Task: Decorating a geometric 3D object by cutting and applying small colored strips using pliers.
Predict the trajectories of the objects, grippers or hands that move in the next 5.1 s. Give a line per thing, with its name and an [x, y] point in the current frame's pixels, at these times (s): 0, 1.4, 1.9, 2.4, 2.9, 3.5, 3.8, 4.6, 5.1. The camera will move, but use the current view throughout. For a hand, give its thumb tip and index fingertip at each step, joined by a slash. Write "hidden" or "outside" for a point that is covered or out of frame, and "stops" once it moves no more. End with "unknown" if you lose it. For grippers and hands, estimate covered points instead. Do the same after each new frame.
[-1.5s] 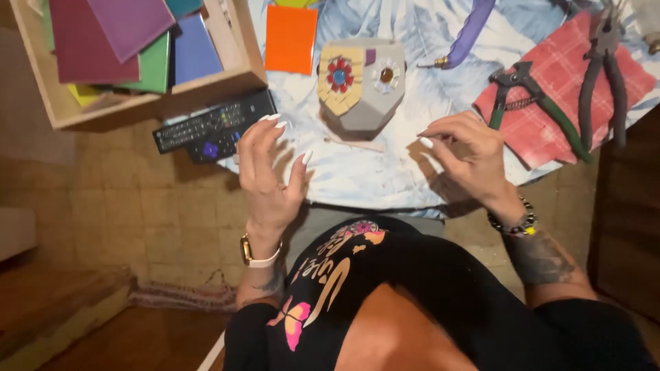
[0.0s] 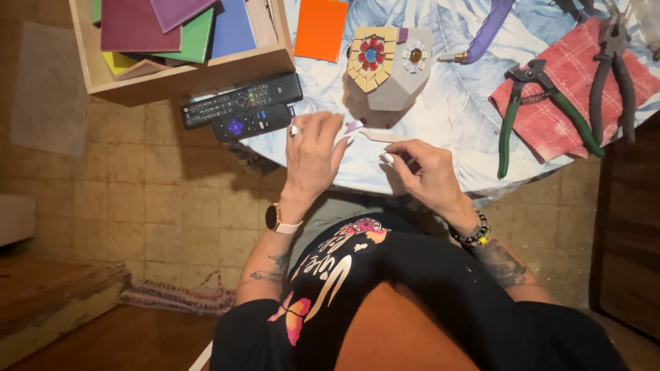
green-handled tile nippers: [534, 96] [534, 96] [534, 96] [549, 99] [531, 115] [476, 135] [472, 145] [477, 147] [479, 147]
small purple tile piece: [354, 126] [395, 145] [389, 146] [391, 136] [409, 145] [417, 139] [432, 142] [442, 146] [443, 147]
left hand: [349, 135]/[341, 119] [400, 160]/[385, 144] [397, 157]/[399, 141] [385, 144]/[397, 133] [400, 144]/[408, 145] [406, 135]/[414, 142] [422, 135]/[426, 144] [431, 140]/[435, 146] [431, 140]/[437, 147]
right hand: [391, 156]/[387, 149] [402, 146]/[404, 129] [490, 125]/[518, 126] [526, 124]/[532, 130] [539, 144]/[558, 152] [495, 154]/[488, 132] [517, 161]/[504, 132] stops

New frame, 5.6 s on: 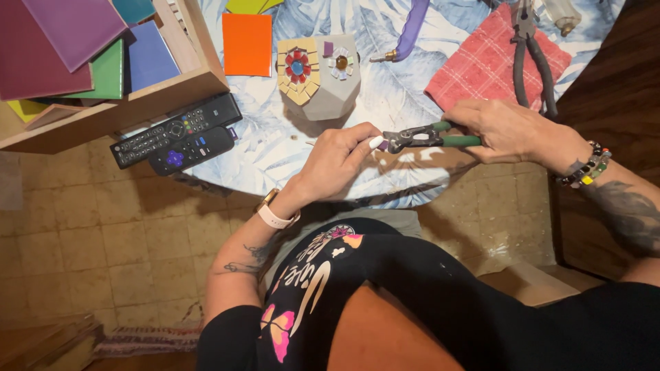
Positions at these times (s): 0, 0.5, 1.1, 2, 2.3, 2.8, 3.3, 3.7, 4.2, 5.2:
green-handled tile nippers: [425, 136] [422, 136] [423, 137] [429, 129] [429, 131] [431, 135] [430, 135] [429, 134] [429, 135] [437, 114]
small purple tile piece: [384, 144] [382, 145] [385, 146] [393, 147] [395, 147] [397, 148] [397, 146] [396, 146] [394, 147] [385, 149]
left hand: [372, 139]/[379, 146] [368, 141]/[376, 146] [372, 142]/[379, 145] [378, 150]/[388, 154] [377, 151]/[384, 156] [381, 152]/[384, 159] [384, 149]/[385, 157] [381, 150]/[384, 156] [381, 150]/[384, 156] [371, 136]/[402, 134]
right hand: [456, 141]/[452, 129] [459, 144]/[441, 118] [459, 143]/[440, 121] [467, 140]/[450, 118] [468, 142]/[452, 121] [471, 146]/[455, 129] [469, 145]/[457, 126] [470, 143]/[465, 132] [469, 144]/[463, 131] [444, 143]/[441, 118]

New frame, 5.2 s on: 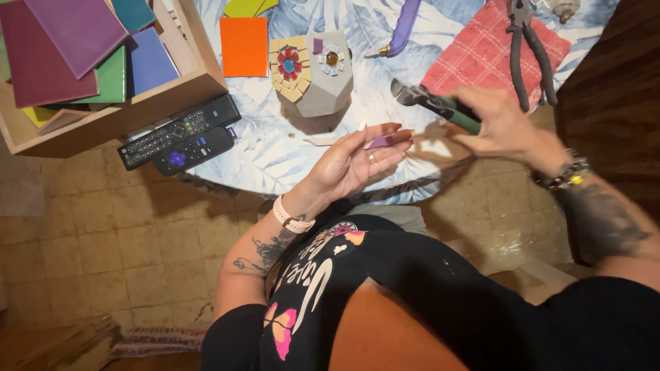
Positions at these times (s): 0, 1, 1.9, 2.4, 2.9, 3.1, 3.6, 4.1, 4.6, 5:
green-handled tile nippers: [433, 105] [399, 125] [418, 125] [425, 118] [413, 129] [421, 123] [428, 121] [419, 141] stops
left hand: [366, 129]/[398, 127] [317, 152]/[312, 131] [359, 133]/[386, 118] [370, 139]/[388, 123] [380, 146]/[388, 147] [381, 147]/[385, 153] [370, 138]/[378, 147] [367, 136]/[370, 143] stops
right hand: [441, 135]/[438, 109] [394, 141]/[401, 118] [385, 151]/[412, 126] [387, 148]/[406, 126] [393, 152]/[400, 128] [396, 155]/[402, 130] [428, 143]/[426, 128] [456, 148]/[439, 138] stops

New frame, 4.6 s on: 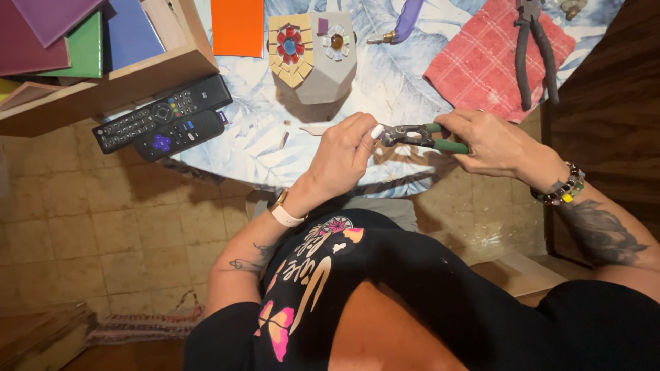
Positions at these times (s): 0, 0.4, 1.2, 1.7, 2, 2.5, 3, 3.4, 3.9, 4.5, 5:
left hand: [371, 130]/[367, 139] [370, 132]/[370, 138] [374, 134]/[372, 142] [380, 131]/[381, 144] [383, 129]/[384, 142] stops
right hand: [457, 145]/[441, 131] [458, 145]/[440, 129] [463, 151]/[445, 133] [456, 156]/[443, 130] [453, 155]/[443, 131] [453, 158]/[449, 141] [452, 159]/[439, 133] [454, 159]/[441, 131] [453, 163]/[449, 145] [453, 161]/[441, 130] [453, 159]/[444, 131]

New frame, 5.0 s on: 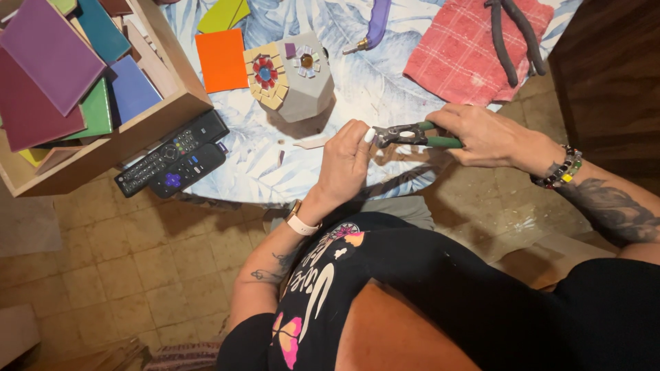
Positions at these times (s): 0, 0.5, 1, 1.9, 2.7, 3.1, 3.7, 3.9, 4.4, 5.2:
green-handled tile nippers: [415, 135] [415, 135] [412, 136] [421, 103] [413, 114] [417, 115] [411, 121] [405, 125] [411, 120] [403, 135]
small purple tile piece: [375, 138] [374, 139] [371, 139] hidden [371, 147] [371, 151] [367, 150] [366, 149] [362, 151] [357, 139]
left hand: [369, 132]/[368, 147] [366, 133]/[366, 147] [365, 133]/[366, 147] [372, 141]/[373, 158] [360, 135]/[369, 155] [364, 150]/[370, 153] [358, 144]/[363, 154] [357, 143]/[363, 153] [355, 144]/[363, 159] [348, 135]/[348, 151]
right hand: [447, 149]/[434, 124] [443, 149]/[434, 127] [445, 150]/[434, 127] [380, 154]/[386, 120] [372, 154]/[381, 129] [374, 156]/[384, 124] [368, 158]/[378, 128] [373, 155]/[377, 132] [387, 149]/[387, 130] [428, 153]/[413, 123]

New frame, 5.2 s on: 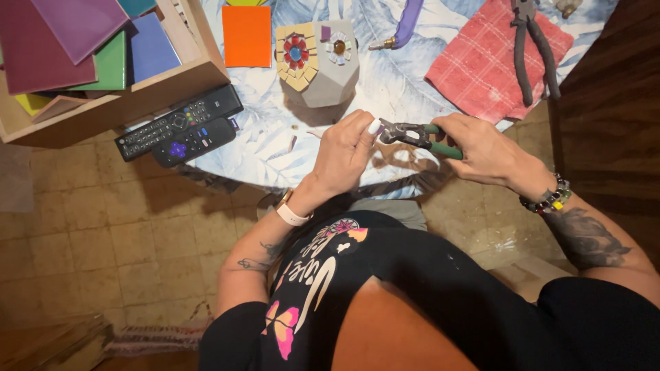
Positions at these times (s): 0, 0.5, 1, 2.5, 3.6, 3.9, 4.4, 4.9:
right hand: [440, 156]/[429, 125] [443, 156]/[433, 130] [444, 156]/[436, 133] [444, 153]/[435, 127] [447, 155]/[439, 136] [444, 159]/[432, 126] stops

